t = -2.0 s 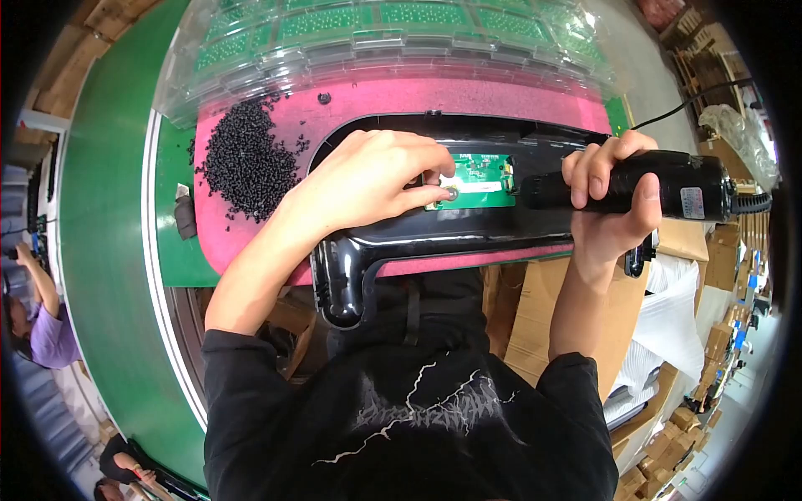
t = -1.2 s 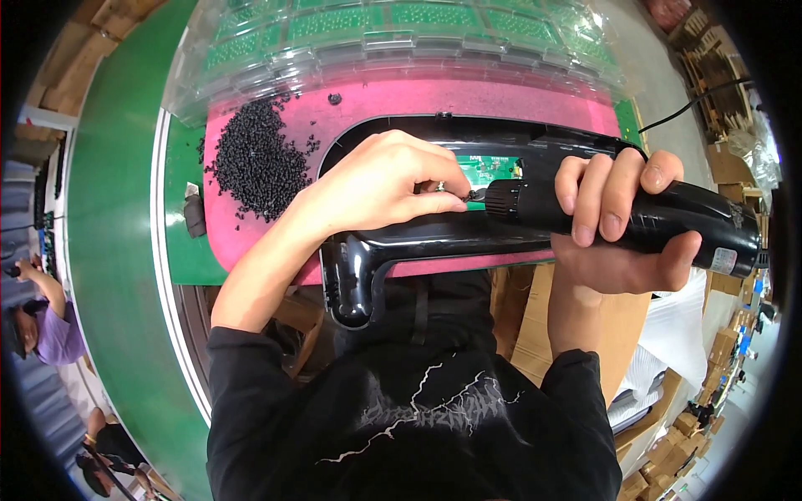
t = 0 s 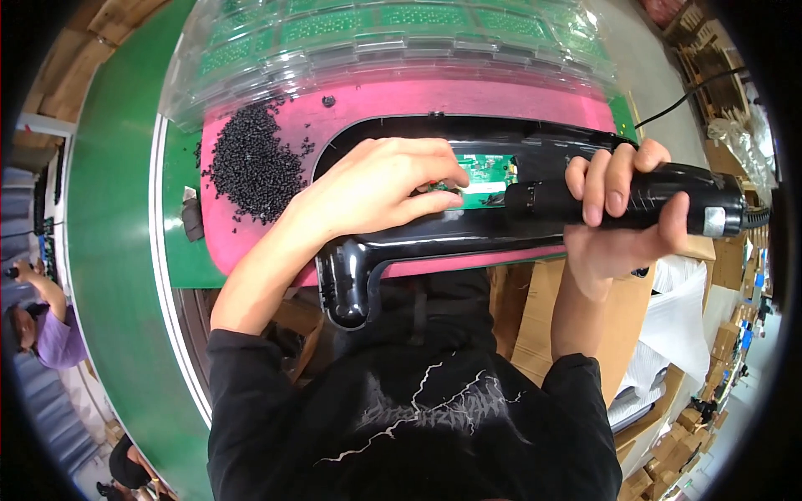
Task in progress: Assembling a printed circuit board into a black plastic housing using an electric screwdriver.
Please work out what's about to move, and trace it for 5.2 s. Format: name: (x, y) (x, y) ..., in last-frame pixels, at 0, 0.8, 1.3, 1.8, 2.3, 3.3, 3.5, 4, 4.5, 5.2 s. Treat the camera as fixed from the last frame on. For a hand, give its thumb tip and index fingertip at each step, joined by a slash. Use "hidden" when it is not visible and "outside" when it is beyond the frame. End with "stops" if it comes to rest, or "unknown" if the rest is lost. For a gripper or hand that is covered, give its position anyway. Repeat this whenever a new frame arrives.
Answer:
black electric screwdriver: (623, 199) (639, 193) (623, 171) (605, 149) (597, 125) (582, 100) stops
black plastic housing: (480, 194) (481, 193) (491, 189) (491, 189) (491, 189) (491, 189) (491, 189) (510, 189) (365, 191) (83, 308)
green circuit board: (476, 182) (478, 180) (468, 183) (468, 183) (468, 183) (468, 183) (472, 186) (483, 194) (343, 201) (95, 319)
left hand: (450, 199)/(453, 179) (456, 191)/(472, 167) unknown
right hand: (692, 201)/(642, 152) (667, 194)/(636, 144) (621, 175)/(592, 142) (600, 157)/(572, 130) (625, 92)/(595, 86) unknown

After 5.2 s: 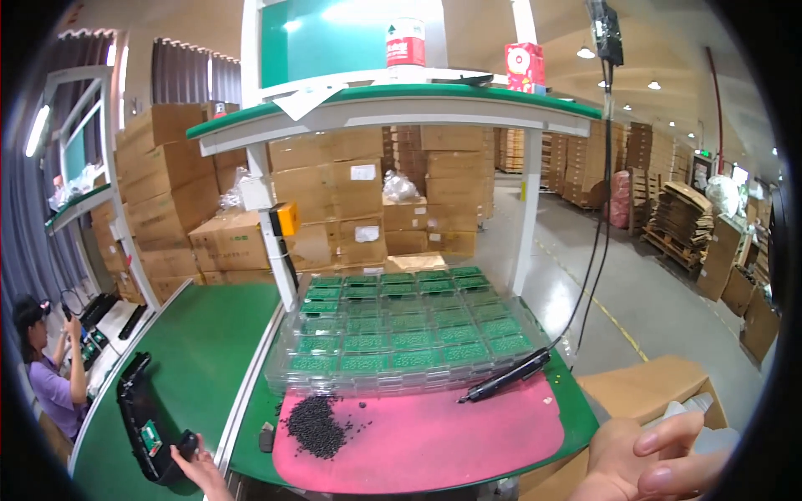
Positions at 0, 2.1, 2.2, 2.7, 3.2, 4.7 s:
black plastic housing: (148, 423) hidden hidden (151, 450) stops
green circuit board: (150, 437) hidden hidden (152, 465) stops
black plastic housing: hidden (686, 416) (623, 429) (482, 451) (448, 447) (448, 440)
left hand: (170, 446)/(182, 437) outside/(481, 471) outside/(520, 486) (372, 478)/(363, 456) (352, 470)/(359, 463) (406, 477)/(414, 437)
right hand: outside (728, 359)/(720, 373) (657, 407)/(656, 400) (495, 472)/(483, 458) (407, 323)/(407, 300) (474, 481)/(470, 439)

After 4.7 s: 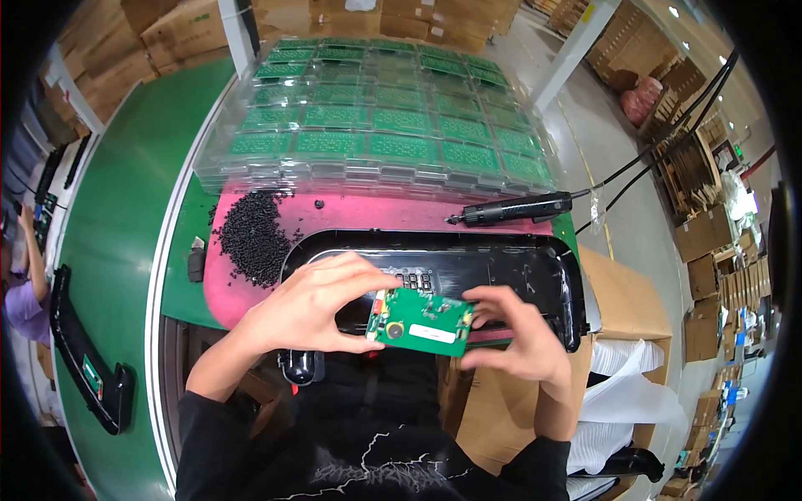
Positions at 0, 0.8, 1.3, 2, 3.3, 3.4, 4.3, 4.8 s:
black electric screwdriver: (514, 209) (514, 209) (514, 209) (519, 211) (543, 351) (539, 350) (515, 256) (507, 238)
green circuit board: (421, 322) (405, 282) (409, 282) (416, 277) (416, 277) (416, 277) (406, 280) (406, 280)
left hand: (376, 342)/(397, 282) (372, 307)/(379, 258) (379, 307)/(383, 258) (305, 238)/(304, 222) (399, 297)/(403, 285) (400, 298)/(404, 286) (374, 285)/(373, 279) (378, 288)/(378, 278)
right hand: (462, 365)/(470, 299) (440, 306)/(448, 264) (444, 305)/(452, 264) (551, 220)/(558, 195) (617, 436)/(596, 349) (608, 434)/(585, 346) (517, 251)/(498, 231) (494, 236)/(478, 219)

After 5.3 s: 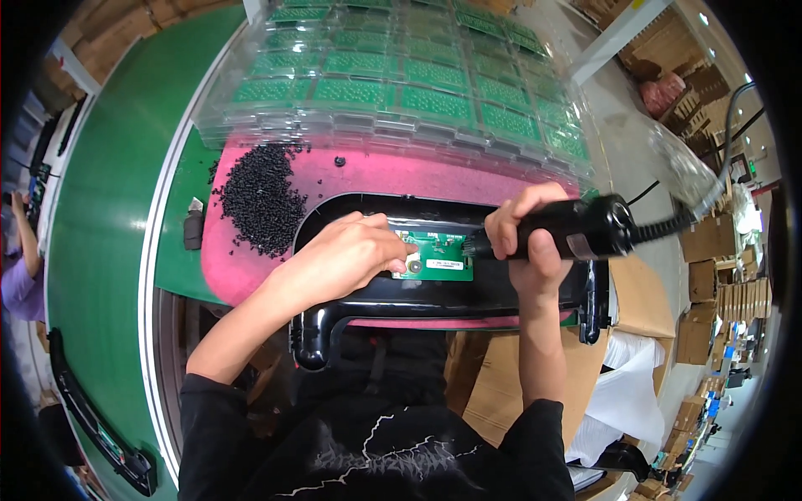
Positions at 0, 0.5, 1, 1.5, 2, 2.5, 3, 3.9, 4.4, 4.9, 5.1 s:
black electric screwdriver: (551, 234) (533, 307) (510, 242) (474, 214) (516, 275) (514, 300) (490, 277) (466, 274) (454, 267) (459, 252) (438, 263)
left hand: (402, 269)/(408, 253) (409, 277)/(406, 257) (403, 234)/(384, 233) (394, 239)/(385, 234) (410, 267)/(395, 250) (410, 270)/(401, 252) (409, 244)/(395, 244) (402, 252)/(396, 243) stops
right hand: (541, 235)/(520, 205) (620, 373)/(578, 283) (557, 249)/(507, 210) (459, 226)/(448, 197) (619, 304)/(558, 249) (605, 373)/(559, 280) (517, 302)/(484, 249) (498, 320)/(479, 257) (483, 303)/(464, 249) (468, 251)/(483, 202) (454, 309)/(443, 250)

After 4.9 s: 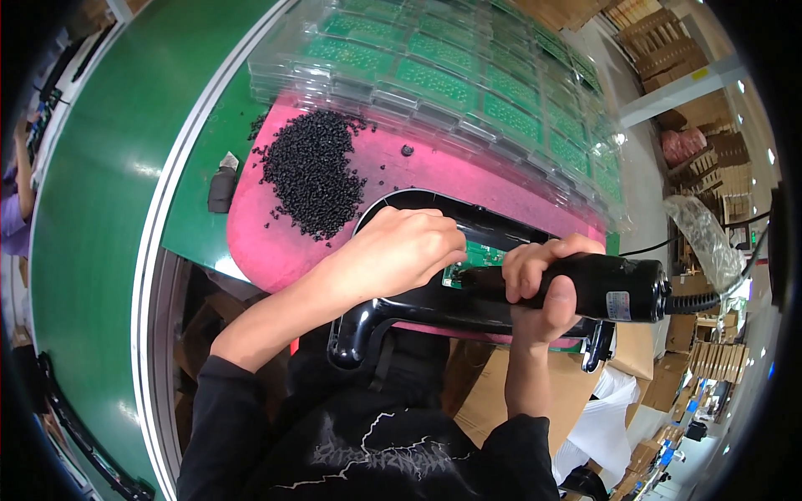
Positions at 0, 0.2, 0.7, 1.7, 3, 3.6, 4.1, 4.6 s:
black electric screwdriver: (563, 286) (560, 297) (560, 291) (584, 326) (599, 305) (589, 253) (580, 224) (580, 224)
black plastic housing: (481, 273) (481, 273) (481, 273) (481, 273) (481, 273) (481, 273) (497, 292) (286, 71)
green circuit board: (476, 262) (476, 262) (476, 262) (476, 262) (476, 262) (476, 262) (489, 292) (202, 101)
left hand: (460, 257)/(450, 251) (460, 259)/(450, 251) (455, 264)/(450, 253) (458, 281)/(461, 266) (449, 248)/(455, 228) (368, 235)/(336, 249) (383, 361)/(395, 351) (137, 359)/(155, 282)
right hand: (558, 282)/(567, 236) (546, 336)/(537, 277) (532, 338)/(515, 283) (641, 387)/(622, 319) (613, 312)/(596, 280) (639, 238)/(626, 234) unknown

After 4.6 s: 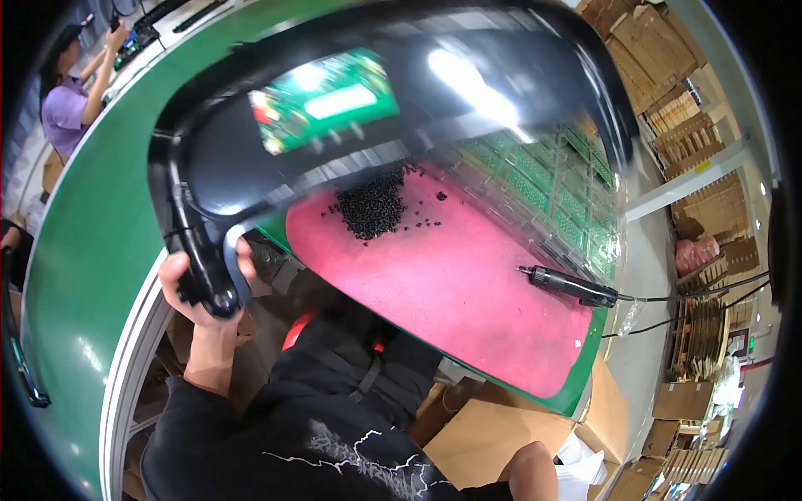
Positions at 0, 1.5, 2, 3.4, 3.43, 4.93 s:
black plastic housing: (376, 106) hidden hidden (140, 144) stops
green circuit board: (322, 101) hidden hidden (161, 143) stops
black plastic housing: hidden outside outside (450, 337) (447, 336) (469, 328)
left hand: (174, 258)/(220, 211) (410, 265)/(427, 241) (434, 325)/(449, 328) (374, 278)/(367, 285) (371, 278)/(363, 285) (418, 387)/(451, 329)

